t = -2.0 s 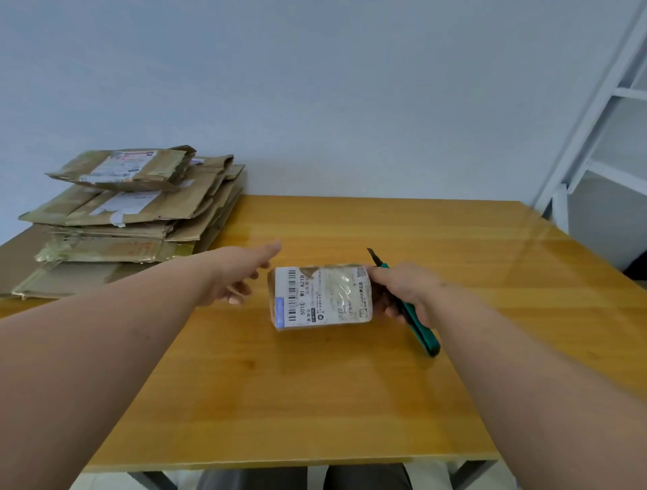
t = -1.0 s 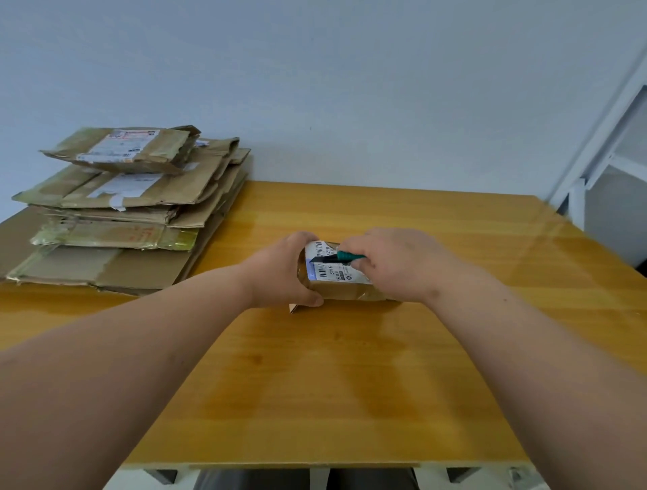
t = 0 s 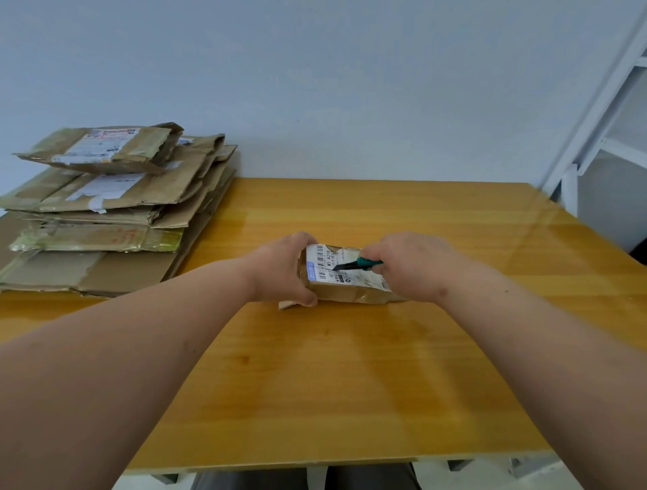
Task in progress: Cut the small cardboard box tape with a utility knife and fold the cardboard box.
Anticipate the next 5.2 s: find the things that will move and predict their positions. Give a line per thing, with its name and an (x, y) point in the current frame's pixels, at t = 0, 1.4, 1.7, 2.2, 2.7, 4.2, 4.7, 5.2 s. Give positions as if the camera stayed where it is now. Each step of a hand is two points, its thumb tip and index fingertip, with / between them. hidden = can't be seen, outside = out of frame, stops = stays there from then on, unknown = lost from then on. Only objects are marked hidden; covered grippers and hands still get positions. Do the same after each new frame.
small cardboard box with white label: (342, 275) (320, 272) (325, 257) (325, 251) (325, 259) (294, 285) (296, 295) (296, 300)
green utility knife: (369, 264) (405, 274) (415, 297) (415, 297) (415, 297) (415, 297) (413, 281) (406, 301)
left hand: (317, 302)/(319, 241) (294, 299)/(306, 240) (294, 289)/(311, 223) (315, 285)/(298, 222) (319, 236)/(322, 219) (319, 259)/(318, 239) (331, 275)/(322, 250) (318, 272)/(308, 258)
right hand: (377, 260)/(354, 261) (402, 278)/(398, 274) (368, 252)/(351, 234) (344, 251)/(350, 231) (350, 264)/(351, 238) (385, 249)/(382, 242) (409, 284)/(401, 294) (363, 276)/(359, 287)

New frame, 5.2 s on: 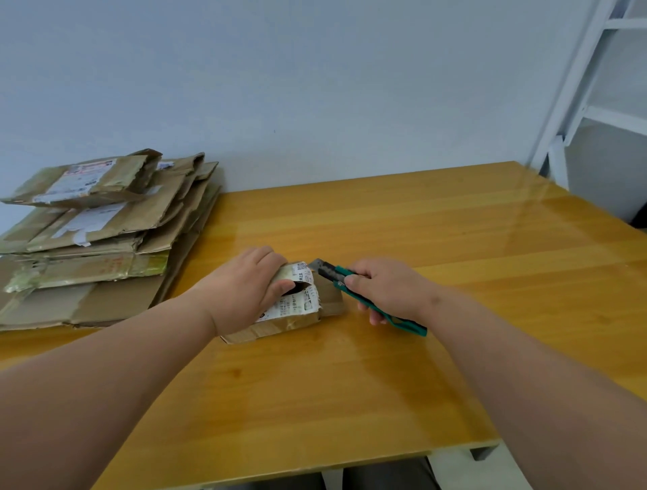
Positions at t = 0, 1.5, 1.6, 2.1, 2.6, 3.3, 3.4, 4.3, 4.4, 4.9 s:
small cardboard box with white label: (281, 308) (283, 319) (283, 317) (282, 317) (293, 314) (298, 306) (298, 305) (294, 306) (294, 304) (279, 314)
green utility knife: (368, 299) (387, 336) (386, 340) (332, 287) (343, 298) (372, 339) (375, 342) (343, 329) (353, 333) (333, 304)
left hand: (296, 278)/(291, 265) (302, 284)/(297, 282) (300, 280)/(293, 284) (301, 278)/(301, 284) (312, 308)/(309, 293) (314, 317)/(302, 297) (314, 315)/(299, 293) (299, 320)/(296, 296) (298, 318)/(295, 288) (291, 275)/(303, 280)
right hand: (345, 276)/(343, 287) (364, 314)/(365, 330) (365, 317)/(366, 335) (347, 275)/(347, 285) (354, 289)/(352, 299) (365, 309)/(361, 325) (366, 316)/(365, 333) (349, 303)/(354, 323) (353, 305)/(358, 325) (298, 289)/(328, 273)

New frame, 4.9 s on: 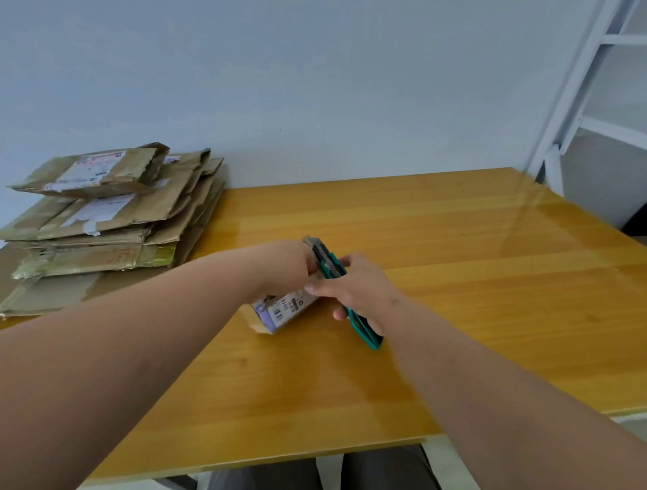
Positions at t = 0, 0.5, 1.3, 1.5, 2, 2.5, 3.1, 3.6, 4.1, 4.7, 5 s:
small cardboard box with white label: (285, 306) (298, 290) (276, 300) (283, 298) (285, 297) (279, 296) (287, 297) (290, 294) (295, 293) (292, 288) (279, 294)
green utility knife: (345, 293) (353, 250) (362, 260) (350, 275) (361, 280) (376, 293) (353, 271) (354, 269) (354, 259) (409, 274) (409, 274)
left hand: (298, 269)/(309, 275) (284, 263)/(327, 259) (305, 284)/(280, 282) (293, 312)/(290, 272) (293, 313)/(294, 288) (299, 263)/(289, 275) (290, 277)/(303, 254) (271, 264)/(292, 249) (274, 273)/(295, 252) (282, 246)/(289, 244) (273, 243)/(280, 245)
right hand: (304, 283)/(332, 268) (329, 268)/(341, 257) (327, 266)/(347, 263) (327, 275)/(334, 262) (350, 288)/(346, 274) (355, 300)/(358, 287) (343, 273)/(345, 280) (339, 268)/(332, 264) (343, 263)/(338, 247) (349, 257)/(343, 240) (324, 272)/(307, 265)

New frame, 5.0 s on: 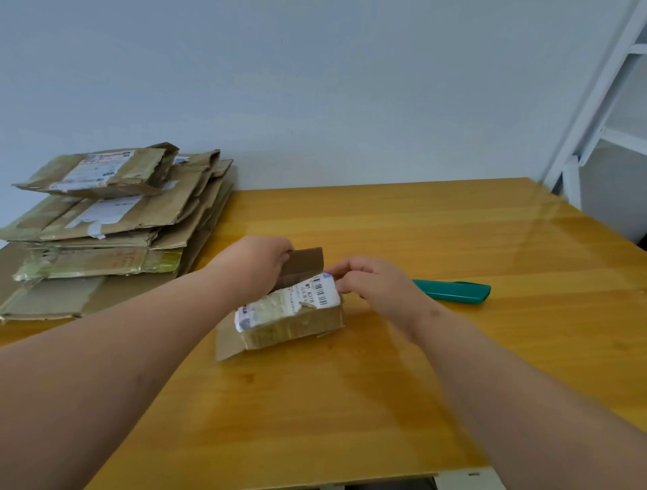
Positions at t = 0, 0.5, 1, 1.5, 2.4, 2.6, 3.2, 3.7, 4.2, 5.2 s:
small cardboard box with white label: (288, 306) (286, 319) (287, 324) (282, 326) (290, 287) (287, 307) (277, 316) (288, 317) (284, 311) (283, 318)
left hand: (284, 252)/(290, 254) (269, 269)/(293, 278) (274, 312)/(269, 311) (284, 312)/(261, 301) (249, 276)/(265, 238) (252, 289)/(272, 252) (290, 264)/(270, 275) (311, 289)/(286, 286) (276, 256)/(285, 258) (273, 267)/(282, 266)
right hand: (337, 286)/(319, 278) (330, 297)/(334, 304) (314, 289)/(316, 295) (307, 309)/(308, 319) (342, 285)/(329, 257) (333, 297)/(315, 256) (319, 306)/(307, 277) (305, 288)/(317, 262) (329, 285)/(303, 288) (308, 306)/(300, 316)

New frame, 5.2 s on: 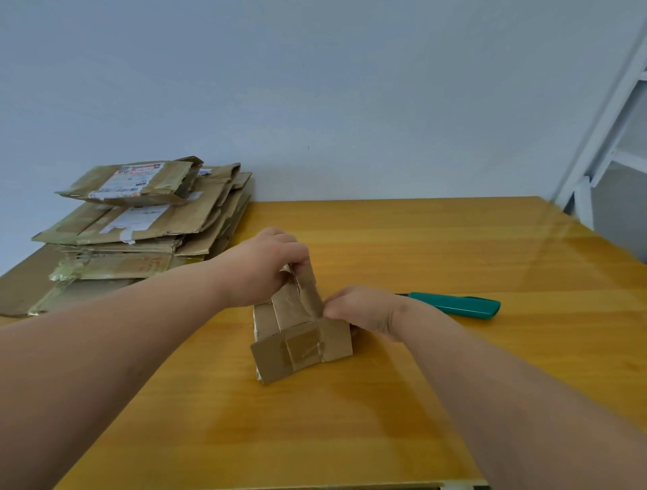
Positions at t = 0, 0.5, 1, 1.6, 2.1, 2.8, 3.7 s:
small cardboard box with white label: (298, 325) (297, 324) (301, 318) (310, 314) (328, 307) (302, 324) (165, 166)
left hand: (290, 276)/(300, 275) (288, 273)/(296, 271) (297, 279)/(290, 246) (290, 316)/(292, 267) (288, 295)/(304, 271) (284, 308)/(286, 281) (139, 163)/(112, 118)
right hand: (322, 314)/(314, 324) (317, 321)/(301, 315) (309, 299)/(310, 301) (312, 294)/(321, 303) (337, 290)/(335, 295) (302, 328)/(303, 299) (180, 167)/(178, 144)

